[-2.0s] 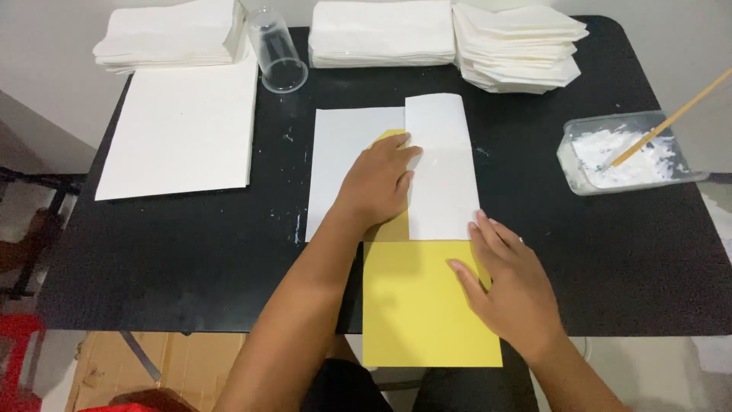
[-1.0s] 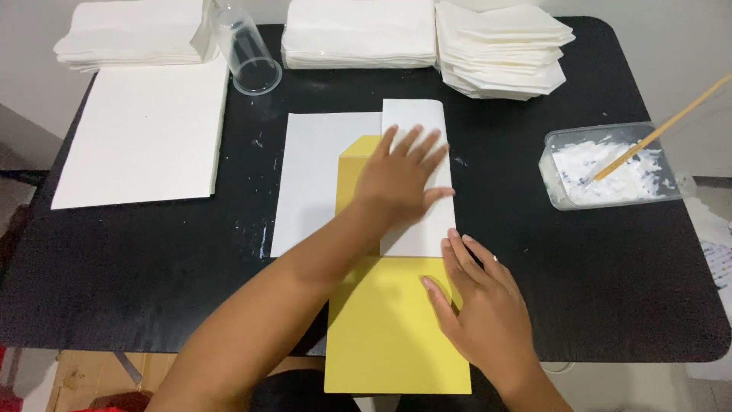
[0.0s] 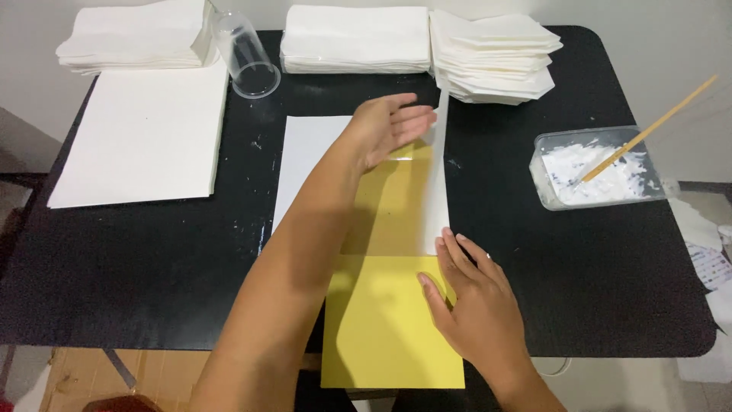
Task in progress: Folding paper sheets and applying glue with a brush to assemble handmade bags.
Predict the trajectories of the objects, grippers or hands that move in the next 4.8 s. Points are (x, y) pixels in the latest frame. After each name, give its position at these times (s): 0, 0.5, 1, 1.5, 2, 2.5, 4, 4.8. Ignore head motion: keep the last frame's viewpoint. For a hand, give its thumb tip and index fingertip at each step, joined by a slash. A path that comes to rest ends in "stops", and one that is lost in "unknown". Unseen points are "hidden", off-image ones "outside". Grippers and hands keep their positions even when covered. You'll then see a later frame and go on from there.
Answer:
left hand: (397, 99)/(412, 97) (465, 151)/(438, 116) (391, 154)/(374, 103) (439, 183)/(437, 140) (447, 171)/(447, 131) (448, 189)/(462, 150) (445, 240)/(467, 195) (459, 211)/(470, 149)

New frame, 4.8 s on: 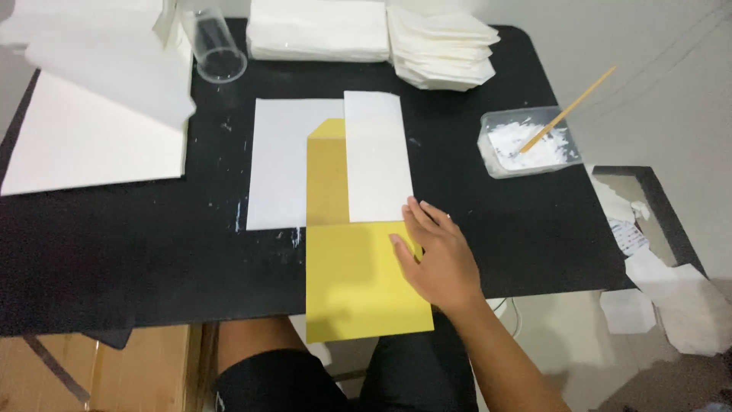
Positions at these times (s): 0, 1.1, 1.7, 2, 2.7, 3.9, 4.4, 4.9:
left hand: (417, 168)/(424, 116) (418, 142)/(405, 116) (392, 221)/(397, 189) (388, 222)/(393, 189) (382, 216)/(384, 191) (281, 119)/(218, 98) (273, 170)/(241, 176) (329, 147)/(320, 164)
right hand: (395, 240)/(407, 211) (394, 241)/(406, 212) (400, 241)/(407, 213) (394, 185)/(396, 187) (350, 127)/(360, 105) stops

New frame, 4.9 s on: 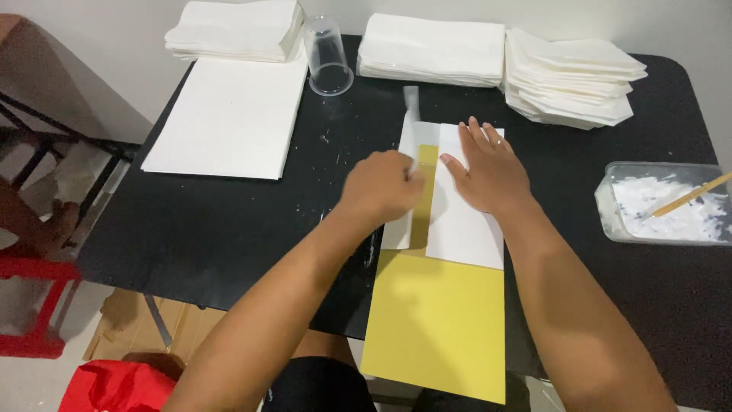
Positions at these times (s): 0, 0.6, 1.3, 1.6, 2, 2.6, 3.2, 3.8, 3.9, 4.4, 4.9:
white paper sheet: (443, 191) (447, 192) (445, 191) (445, 192) (444, 193) (439, 192) (439, 192) (455, 219) (464, 228) stops
yellow cardboard template: (440, 279) (440, 279) (440, 279) (440, 279) (440, 279) (440, 279) (440, 279) (455, 315) (459, 325) (452, 332) (452, 332)
left hand: (423, 175)/(409, 189) (443, 185)/(433, 199) (446, 235)/(448, 193) (449, 233)/(449, 187) (445, 235)/(444, 190) (438, 232)/(435, 193) (442, 236)/(443, 187) (463, 266)/(459, 210) (470, 278)/(467, 220) (454, 233)/(458, 196) (473, 183)/(464, 141)
right hand: (447, 156)/(462, 130) (454, 154)/(463, 131) (451, 153)/(461, 129) (454, 148)/(463, 126) (438, 158)/(433, 147) (388, 141)/(394, 130) (448, 276)/(446, 252) outside/(453, 394) outside/(455, 407) (459, 311)/(454, 279) (456, 312)/(447, 285)

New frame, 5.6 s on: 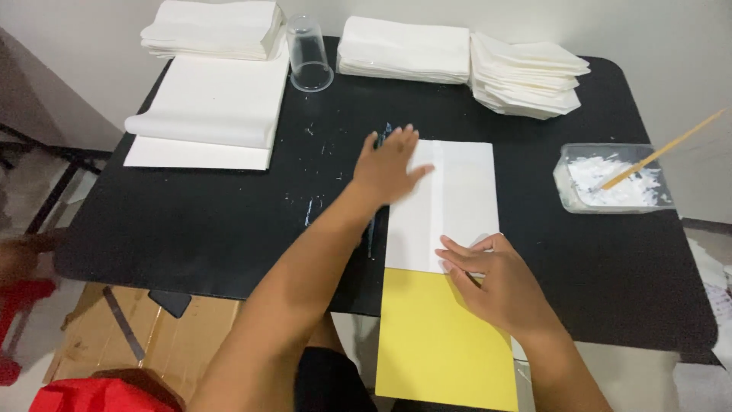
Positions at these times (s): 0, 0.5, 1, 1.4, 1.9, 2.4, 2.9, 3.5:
left hand: (430, 166)/(415, 138) (424, 294)/(421, 245) (416, 320)/(415, 292) (420, 329)/(408, 296) (438, 330)/(429, 299) (445, 265)/(429, 211) (362, 249)/(357, 202) (438, 250)/(396, 224)
right hand: (445, 266)/(439, 256) (447, 267)/(440, 255) (464, 206)/(456, 218) (440, 191)/(454, 224) (403, 180)/(393, 190) (454, 151)/(449, 151) (458, 154)/(439, 153) (462, 149)/(436, 154)

